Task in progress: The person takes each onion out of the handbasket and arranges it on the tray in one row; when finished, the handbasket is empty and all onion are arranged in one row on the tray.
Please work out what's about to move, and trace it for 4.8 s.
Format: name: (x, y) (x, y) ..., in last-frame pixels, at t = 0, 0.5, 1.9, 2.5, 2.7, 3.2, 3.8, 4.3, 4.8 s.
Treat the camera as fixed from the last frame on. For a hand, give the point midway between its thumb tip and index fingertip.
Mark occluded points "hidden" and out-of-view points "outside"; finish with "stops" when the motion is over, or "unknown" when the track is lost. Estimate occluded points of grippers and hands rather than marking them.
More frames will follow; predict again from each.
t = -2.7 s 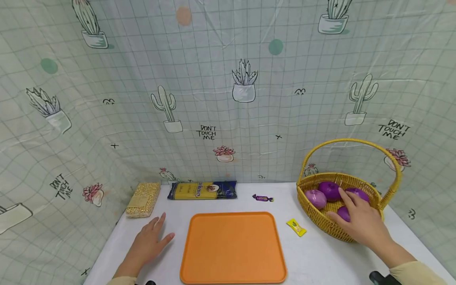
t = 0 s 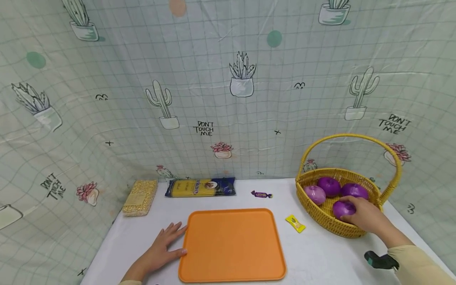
dark purple onion: (344, 210) (343, 208) (340, 204) (333, 204) (331, 205) (323, 208) (311, 216) (301, 221) (291, 224)
right hand: (340, 207) (339, 205) (334, 202) (327, 201) (324, 202) (316, 204) (305, 213) (295, 218) (287, 221)

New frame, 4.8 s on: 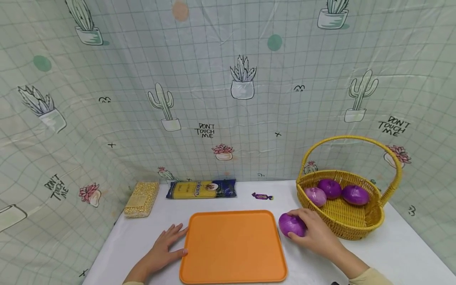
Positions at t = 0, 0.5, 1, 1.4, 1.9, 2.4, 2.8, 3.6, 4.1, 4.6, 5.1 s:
dark purple onion: (292, 225) (283, 225) (271, 226) (263, 226) (253, 224) (242, 222) (234, 222) (220, 222) (213, 222) (208, 221) (203, 220)
right hand: (288, 222) (278, 222) (267, 223) (259, 223) (249, 221) (239, 220) (230, 220) (218, 220) (211, 221) (207, 219) (202, 218)

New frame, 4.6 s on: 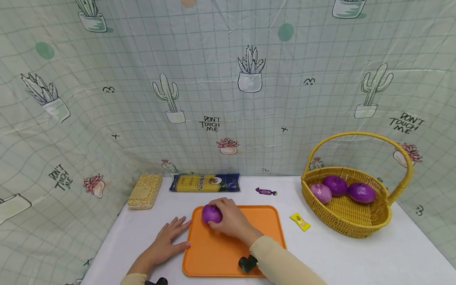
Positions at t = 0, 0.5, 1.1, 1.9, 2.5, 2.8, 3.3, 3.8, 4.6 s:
dark purple onion: (212, 215) (206, 214) (202, 214) stops
right hand: (211, 213) (205, 212) (201, 212) (199, 210) (200, 207) (201, 207) (207, 207) (213, 207) (222, 211)

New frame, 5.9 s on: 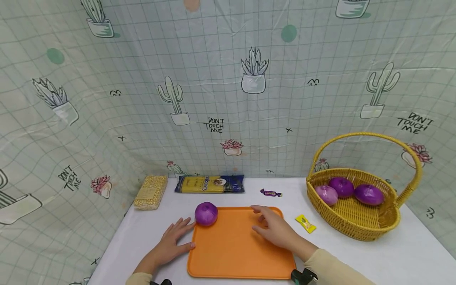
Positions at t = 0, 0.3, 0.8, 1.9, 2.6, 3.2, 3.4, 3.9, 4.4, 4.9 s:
right hand: (252, 215) (258, 215) (267, 213) (300, 204) (323, 188) (327, 186) (325, 188) (321, 189) (324, 190) (325, 192)

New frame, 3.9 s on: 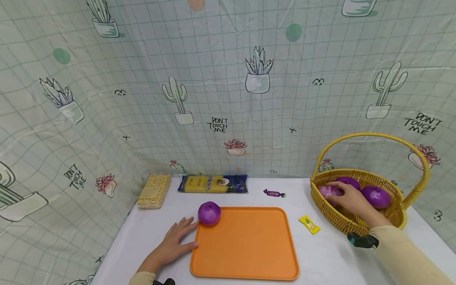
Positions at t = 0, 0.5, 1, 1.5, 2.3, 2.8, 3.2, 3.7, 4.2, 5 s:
light purple onion: (331, 195) (331, 195) (332, 196) (333, 196) (337, 193) (337, 194) (332, 195) (324, 198) (316, 202) (298, 211)
right hand: (326, 190) (328, 191) (329, 192) (330, 193) (334, 191) (334, 190) (329, 192) (322, 196) (315, 200) (297, 209)

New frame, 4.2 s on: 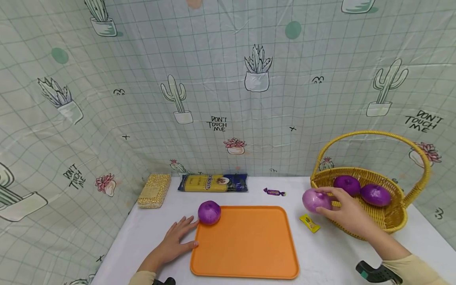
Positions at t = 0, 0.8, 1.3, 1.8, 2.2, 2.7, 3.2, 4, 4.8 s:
light purple onion: (316, 201) (298, 210) (283, 215) (269, 217) (257, 216) (247, 215) (240, 213) (233, 212) (232, 212)
right hand: (315, 199) (297, 208) (283, 212) (267, 214) (256, 214) (246, 213) (239, 210) (232, 209) (231, 208)

